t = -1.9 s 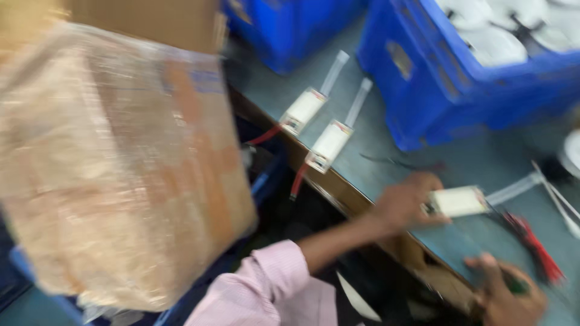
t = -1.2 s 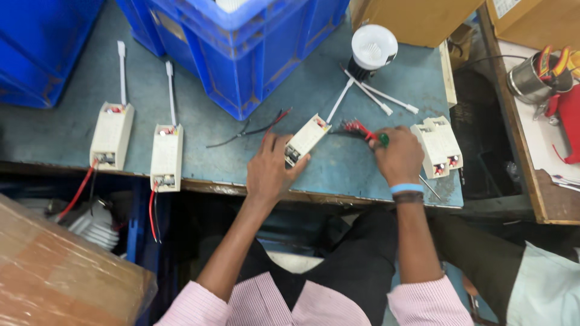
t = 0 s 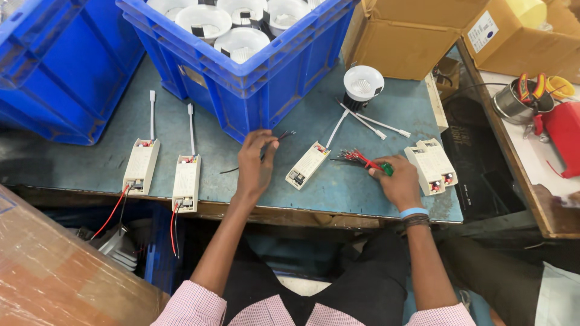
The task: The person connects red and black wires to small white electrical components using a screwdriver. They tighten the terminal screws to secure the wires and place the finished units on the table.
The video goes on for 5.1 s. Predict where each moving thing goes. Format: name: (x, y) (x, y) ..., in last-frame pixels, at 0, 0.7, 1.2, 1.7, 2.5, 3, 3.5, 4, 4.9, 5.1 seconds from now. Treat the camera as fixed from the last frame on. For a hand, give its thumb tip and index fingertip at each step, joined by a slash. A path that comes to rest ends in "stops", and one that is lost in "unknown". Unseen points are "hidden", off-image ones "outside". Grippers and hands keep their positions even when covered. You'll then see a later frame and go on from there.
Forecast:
green-handled screwdriver: (387, 169) (388, 171) (301, 187) outside (362, 151) (322, 126) (320, 129) (313, 133) stops
short red wire: (280, 145) (273, 146) (275, 148) (286, 148) (280, 179) (280, 178) (281, 177) (281, 176) stops
left hand: (278, 136)/(276, 131) (273, 132)/(275, 133) (262, 139)/(263, 132) (277, 148)/(272, 145) (273, 184)/(274, 175) (276, 186)/(275, 174) stops
right hand: (368, 169)/(373, 158) (368, 168)/(375, 156) (278, 189)/(279, 182) outside (388, 123)/(362, 170) (326, 99)/(321, 133) (324, 103)/(322, 138) (315, 108)/(313, 138) (310, 110)/(308, 141) (311, 111)/(309, 143)

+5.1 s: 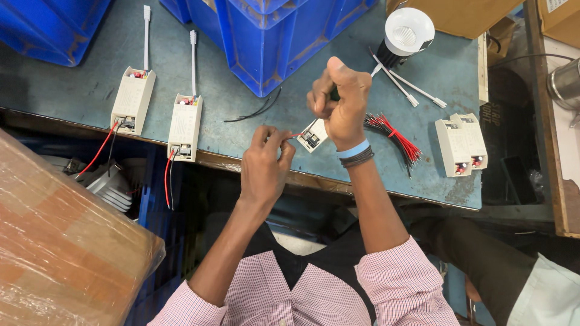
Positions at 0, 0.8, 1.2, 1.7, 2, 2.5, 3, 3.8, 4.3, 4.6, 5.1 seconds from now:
green-handled screwdriver: (333, 93) (347, 92) (380, 91) (350, 95) (345, 96) (344, 95) (342, 93) (383, 142) (380, 151) stops
white rectangular LED driver: (315, 133) (315, 133) (315, 133) (315, 133) (315, 133) (315, 133) (315, 133) (315, 133) (315, 133) (333, 120) (289, 133)
short red wire: (295, 136) (295, 137) (287, 143) (299, 135) (285, 146) (287, 142) (294, 141) (287, 139) (278, 153) (273, 160) hidden
short black wire: hidden hidden (267, 158) (282, 150) (291, 145) (293, 143) (297, 144) (290, 156) (284, 172) (276, 187) (262, 218)
left hand: (288, 142)/(288, 132) (293, 142)/(294, 131) (273, 159)/(271, 140) (294, 146)/(297, 131) (290, 146)/(285, 129) (295, 143)/(290, 127) (301, 141)/(293, 119) (304, 139)/(297, 135) (301, 151)/(291, 147) (330, 139)/(327, 108) (290, 152)/(271, 116)
right hand: (340, 62)/(329, 103) (358, 62)/(348, 97) (399, 59)/(376, 103) (360, 62)/(348, 99) (352, 64)/(342, 101) (350, 64)/(341, 100) (349, 64)/(338, 101) (399, 116)/(377, 143) (396, 129)/(372, 153) (390, 129)/(368, 154) (391, 130)/(370, 154)

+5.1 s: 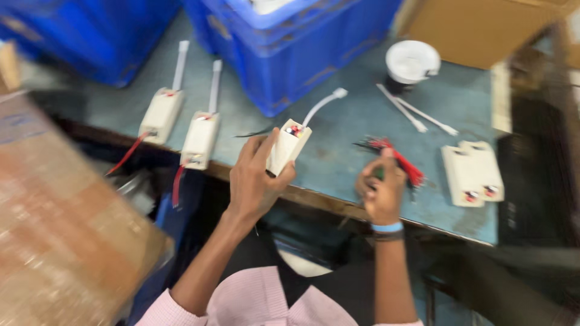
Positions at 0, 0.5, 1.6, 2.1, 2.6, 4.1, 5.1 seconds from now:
green-handled screwdriver: (378, 173) (383, 171) (385, 171) (386, 170) (393, 167) (451, 204) (421, 136)
white rectangular LED driver: (287, 148) (165, 115) (176, 115) (150, 115) stops
short black wire: (256, 228) hidden hidden (134, 155) stops
white rectangular LED driver: (462, 176) (462, 176) (462, 176) (462, 176) hidden (450, 177) (334, 155)
left hand: (288, 166)/(272, 131) (181, 119)/(150, 101) (208, 118)/(163, 88) (211, 126)/(181, 110) unknown
right hand: (392, 152)/(371, 175) (394, 149)/(374, 172) (395, 147)/(375, 171) (399, 145)/(378, 170) (408, 144)/(388, 172) (435, 195)/(460, 192) (408, 128)/(416, 127)

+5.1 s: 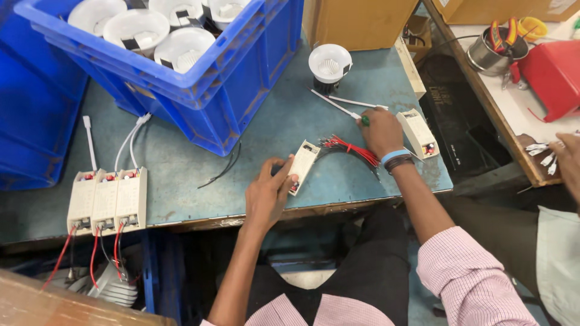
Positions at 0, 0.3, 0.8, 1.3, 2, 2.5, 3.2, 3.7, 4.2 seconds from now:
green-handled screwdriver: (365, 120) (354, 163) (335, 199) (324, 208) (327, 226) (315, 224) (313, 227) (280, 231) (307, 234)
white connector cable: (337, 106) (301, 122) (281, 210) (289, 213) (276, 225) (284, 227) hidden hidden (258, 233)
left hand: (295, 177)/(292, 158) (271, 168)/(273, 154) (281, 219)/(290, 207) (286, 220)/(293, 218) (274, 229)/(279, 231) (282, 230)/(286, 232) (280, 238)/(283, 237) unknown
right hand: (353, 117)/(359, 114) (334, 162)/(333, 157) (308, 200)/(297, 197) (298, 208)/(297, 211) (300, 223)/(298, 215) (292, 220)/(293, 224) (287, 228)/(285, 226) (269, 232)/(268, 229) (286, 228)/(289, 229)

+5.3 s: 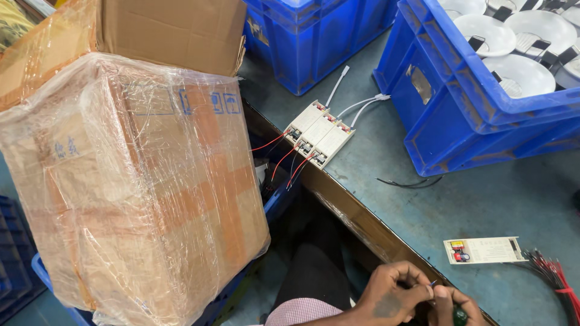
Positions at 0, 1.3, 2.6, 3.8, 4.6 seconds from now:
green-handled screwdriver: (459, 315) (573, 251) (542, 232) (570, 223) (565, 226)
white connector cable: (431, 286) (438, 248) (438, 248) (428, 248) (427, 247)
left hand: (430, 291)/(425, 290) (439, 247)/(436, 246) (440, 252)/(434, 249) (443, 251)/(437, 249) (445, 251)/(438, 250)
right hand: (439, 282)/(435, 289) outside/(571, 269) (560, 207)/(549, 249) outside/(573, 245) outside/(568, 248)

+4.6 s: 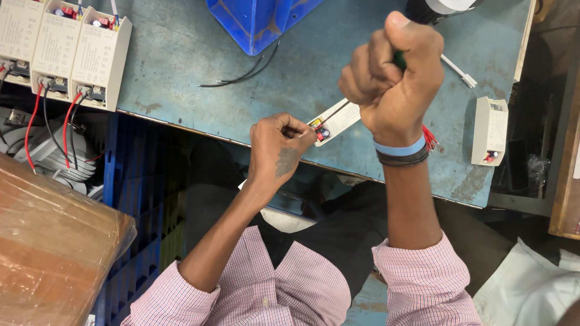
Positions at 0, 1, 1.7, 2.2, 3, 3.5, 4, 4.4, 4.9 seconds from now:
green-handled screwdriver: (398, 61) (421, 94) (416, 89) (404, 96) (402, 98) (386, 102) (412, 102) (436, 106) (379, 150)
white connector cable: (295, 136) (294, 135) (294, 135) (299, 142) (300, 140) (301, 139) (300, 140) (301, 141) (321, 141)
left hand: (311, 132)/(306, 133) (311, 133)/(305, 133) (310, 133)/(306, 133) (312, 132)/(308, 130) (313, 133)/(306, 123) (315, 131)/(309, 125) (314, 129)/(308, 121) (316, 128)/(310, 122) (321, 145)/(322, 139)
right hand: (407, 18)/(405, 84) (441, 60)/(420, 119) (433, 52)/(419, 113) (417, 58)/(408, 112) (413, 62)/(405, 115) (400, 68)/(396, 114) (428, 63)/(413, 117) (465, 69)/(435, 128) (333, 140)/(331, 134)

